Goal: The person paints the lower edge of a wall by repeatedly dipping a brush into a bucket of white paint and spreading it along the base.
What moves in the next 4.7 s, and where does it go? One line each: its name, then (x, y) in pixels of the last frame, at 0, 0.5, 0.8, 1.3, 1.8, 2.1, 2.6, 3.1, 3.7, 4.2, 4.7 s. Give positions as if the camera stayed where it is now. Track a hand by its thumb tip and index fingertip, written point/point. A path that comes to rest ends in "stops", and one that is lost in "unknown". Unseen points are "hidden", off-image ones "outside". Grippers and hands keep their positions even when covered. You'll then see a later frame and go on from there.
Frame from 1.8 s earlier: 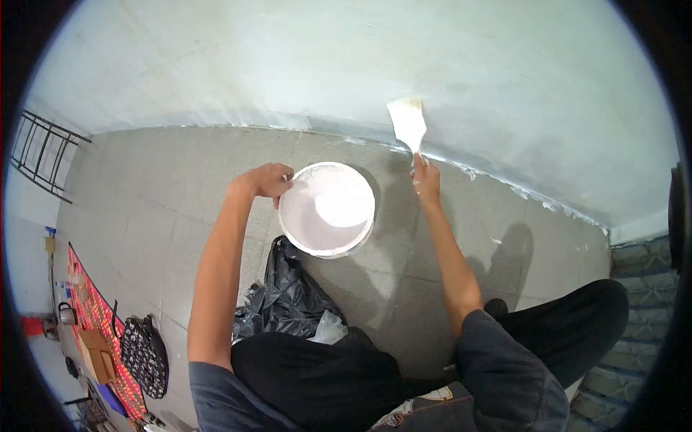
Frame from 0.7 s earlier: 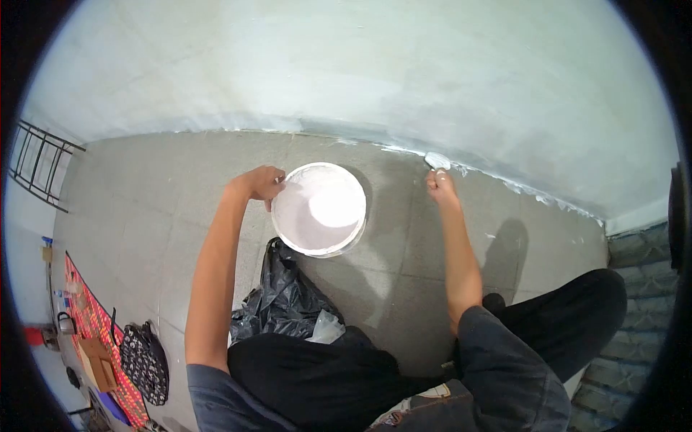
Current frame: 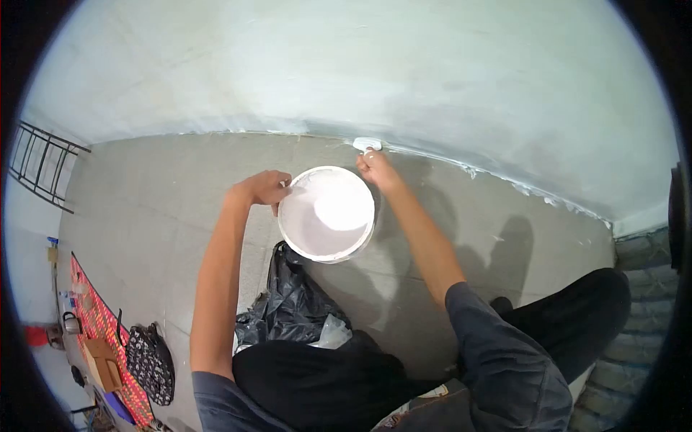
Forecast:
white paint bucket: (327, 214) (321, 215) (316, 217) (313, 217) (312, 215) (303, 217) (297, 218) (293, 222) (292, 222) (290, 223) (273, 222)
wide paintbrush: (368, 147) (321, 140) (302, 141) (331, 147) (309, 218) (287, 227) (294, 223) (322, 212) (324, 209) (319, 167) (337, 150)
left hand: (289, 190)/(286, 192) (281, 197)/(277, 200) (278, 201)/(273, 203) (274, 204)/(270, 206) (268, 202)/(265, 197) (259, 210)/(258, 212) (254, 214)/(255, 217) (250, 222)/(250, 224) (248, 224)/(250, 225) (248, 227)/(248, 233) (232, 229)/(234, 234)
right hand: (361, 159)/(363, 153) (318, 145)/(316, 142) (304, 143)/(304, 145) (368, 140)/(399, 147) (341, 211)/(345, 204) (306, 229)/(308, 230) (313, 224)/(314, 223) (363, 216)/(368, 213) (363, 221)/(365, 214) (360, 176)/(362, 193) (340, 157)/(338, 164)

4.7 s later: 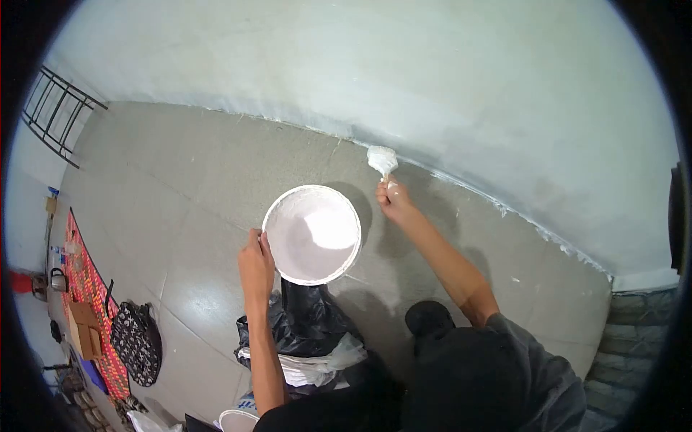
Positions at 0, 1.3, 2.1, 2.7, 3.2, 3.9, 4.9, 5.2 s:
white paint bucket: (311, 234) (308, 234) (307, 232) (306, 237) (310, 238) (310, 233) (393, 245) (449, 247)
wide paintbrush: (384, 165) (403, 164) (323, 139) (406, 159) (443, 184) (346, 146) (556, 235) (578, 245)
left hand: (264, 234)/(264, 239) (262, 234)/(265, 238) (263, 234)/(265, 237) (262, 235)/(264, 239) (263, 235)/(265, 240) (263, 234)/(264, 238) (334, 229)/(331, 223) (382, 232)/(376, 226)
right hand: (385, 173)/(383, 180) (404, 182)/(406, 194) (332, 154)/(338, 157) (417, 178)/(423, 187) (441, 200)/(441, 208) (342, 163)/(347, 167) (561, 261)/(562, 270) (599, 267)/(599, 272)

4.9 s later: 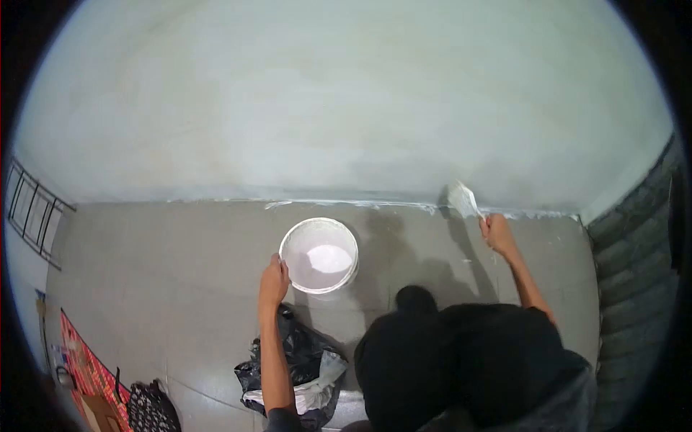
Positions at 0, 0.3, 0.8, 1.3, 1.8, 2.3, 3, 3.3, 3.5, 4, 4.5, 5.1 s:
white paint bucket: (319, 256) (365, 244) (449, 239) (526, 294) (544, 307) (551, 290) (601, 281) stops
wide paintbrush: (467, 203) (456, 195) (476, 223) (535, 275) (539, 298) (571, 282) (580, 281) (575, 278) (575, 280) (582, 278) (591, 279) (597, 280)
left hand: (282, 263)/(280, 260) (317, 255)/(312, 252) (387, 273)/(377, 265) (462, 316)/(453, 315) (492, 331)/(482, 329) (517, 298)/(507, 295) (553, 295)/(534, 287) (539, 289)/(523, 281) (544, 293)/(532, 299) (562, 290)/(556, 290) (540, 293)/(528, 278) (591, 244)/(587, 236)
right hand: (481, 221)/(488, 228) (489, 201)/(498, 205) (498, 228)/(498, 228) (547, 270)/(549, 267) (555, 298)/(553, 297) (583, 284)/(587, 290) (585, 279)/(584, 278) (579, 274)/(577, 274) (580, 279)/(578, 278) (588, 280)/(586, 276) (598, 280)/(599, 276) (604, 280)/(605, 275)

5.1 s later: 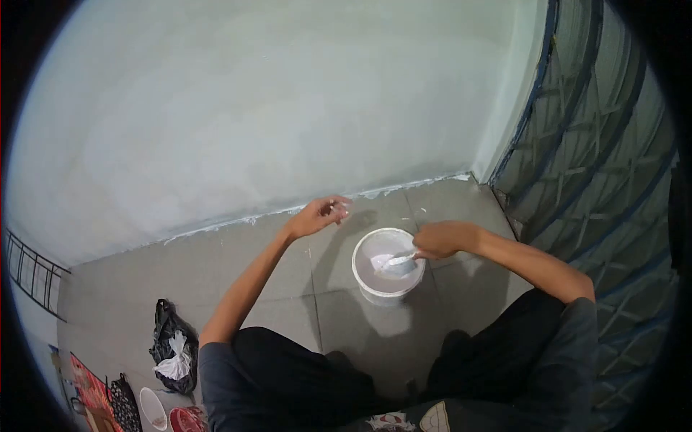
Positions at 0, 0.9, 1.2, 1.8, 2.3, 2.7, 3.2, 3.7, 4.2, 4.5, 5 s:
white paint bucket: (388, 266) (389, 263) (390, 260) (389, 262) (390, 261) (386, 264) (359, 257) stops
wide paintbrush: (401, 260) (381, 258) (383, 260) (384, 265) (395, 253) (404, 248) (374, 240) (378, 242) (377, 243) (391, 232) (393, 248)
left hand: (345, 214)/(349, 206) (357, 267)/(355, 256) (360, 262)/(356, 253) (363, 253)/(356, 251) (357, 236)/(361, 255) (343, 227)/(359, 257) (316, 215)/(332, 239) (314, 217)/(332, 241) (319, 216)/(335, 243) (319, 212)/(335, 240) (316, 220)/(330, 246)
right hand: (417, 258)/(430, 249) (399, 264)/(402, 264) (401, 269)/(405, 270) (402, 269)/(404, 270) (410, 247)/(426, 243) (428, 238)/(450, 236) (405, 242)/(410, 237) (410, 249)/(415, 245) (405, 246)/(416, 243) (417, 226)/(438, 233) (424, 262)/(431, 266)

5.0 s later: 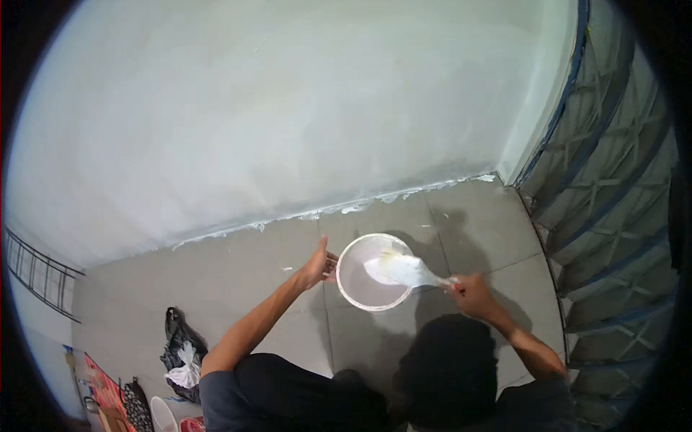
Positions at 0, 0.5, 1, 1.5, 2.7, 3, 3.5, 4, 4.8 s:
wide paintbrush: (411, 271) (412, 261) (461, 154) (539, 101) (514, 95) (505, 105) (434, 93) (527, 87) (450, 93)
left hand: (325, 235)/(342, 262) (329, 231)/(329, 257) (372, 188)/(362, 196) (383, 213)/(373, 212) (400, 213)/(391, 207) (401, 216)/(393, 210) (400, 218)/(393, 213) (394, 218)/(388, 211) (381, 227)/(377, 219)
right hand: (446, 288)/(454, 292) (444, 275)/(452, 283) (488, 173)/(495, 195) (553, 115)/(558, 131) (530, 111)/(534, 122) (508, 123)/(509, 131) (459, 113)/(465, 118) (531, 104)/(533, 114) (473, 109)/(477, 120)

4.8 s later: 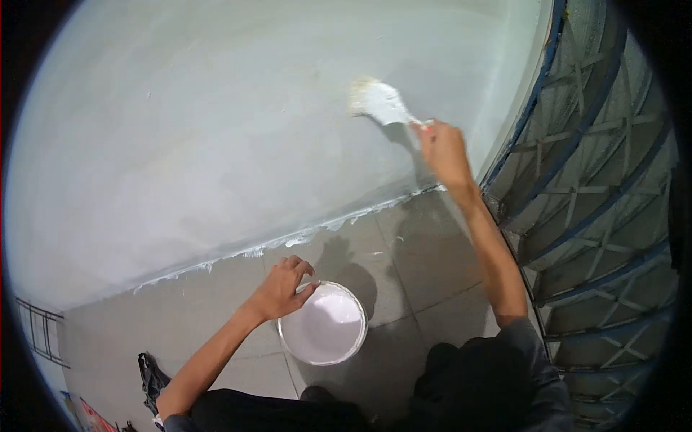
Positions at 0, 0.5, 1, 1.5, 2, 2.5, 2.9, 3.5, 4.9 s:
white paint bucket: (322, 323) (322, 323) (322, 323) (322, 323) (322, 323) (322, 323) (325, 320) (329, 319) (350, 314)
wide paintbrush: (387, 106) (441, 111) (358, 150) (490, 128) (409, 152) (339, 322) (311, 318) (319, 337) (370, 304)
left hand: (314, 285)/(309, 275) (309, 288)/(304, 278) (319, 284)/(314, 274) (325, 279)/(320, 270) (324, 277)/(318, 268) (290, 285)/(289, 304) (288, 291)/(288, 295) (283, 294)/(287, 301) (296, 317)/(303, 303)
right hand: (418, 125)/(425, 138) (442, 139)/(440, 148) (387, 172)/(389, 179) (499, 147)/(501, 155) (437, 179)/(445, 187) (373, 327)/(387, 314) (337, 325)/(336, 322) (335, 341)/(338, 338) (411, 309)/(418, 321)

